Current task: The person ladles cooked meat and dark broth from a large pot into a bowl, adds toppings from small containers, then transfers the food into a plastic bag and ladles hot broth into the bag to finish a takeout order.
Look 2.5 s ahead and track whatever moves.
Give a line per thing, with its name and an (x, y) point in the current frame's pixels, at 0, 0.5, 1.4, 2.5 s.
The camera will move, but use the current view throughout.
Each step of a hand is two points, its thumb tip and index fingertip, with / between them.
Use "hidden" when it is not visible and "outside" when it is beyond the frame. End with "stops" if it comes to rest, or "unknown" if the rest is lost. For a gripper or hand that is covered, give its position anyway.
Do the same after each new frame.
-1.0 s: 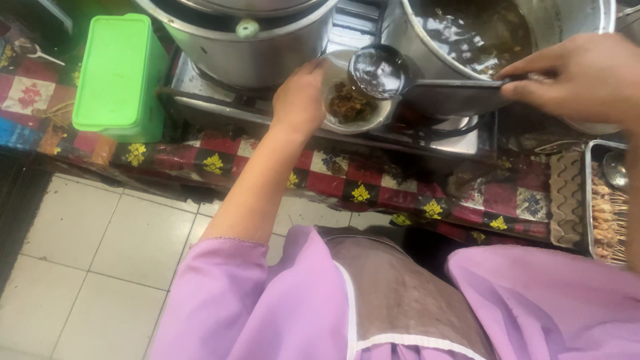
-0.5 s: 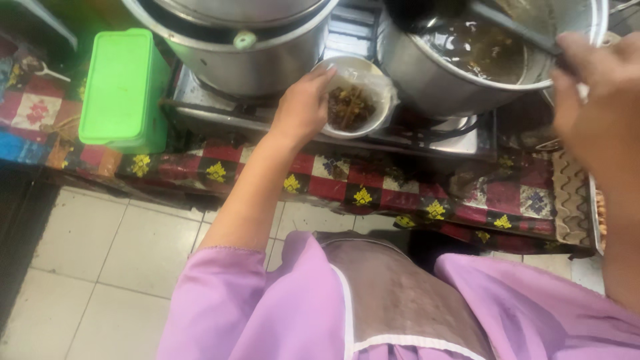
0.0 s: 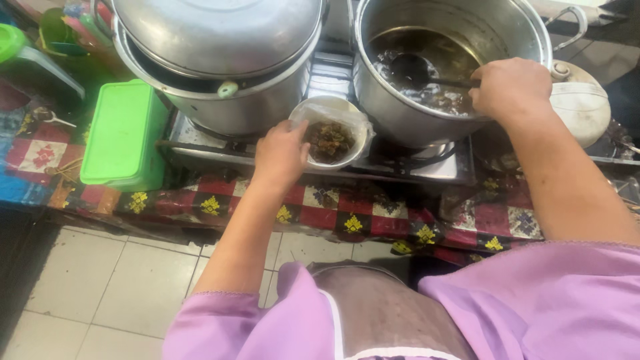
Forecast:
long-handled black ladle: (436, 79) (438, 77) (455, 53) (458, 55)
left hand: (306, 147)/(307, 119) (307, 138)/(310, 101) (313, 139)/(310, 95) (322, 129)/(319, 90)
right hand: (476, 96)/(476, 80) (504, 82)/(504, 72) (495, 75)/(500, 65) (551, 53)/(551, 39)

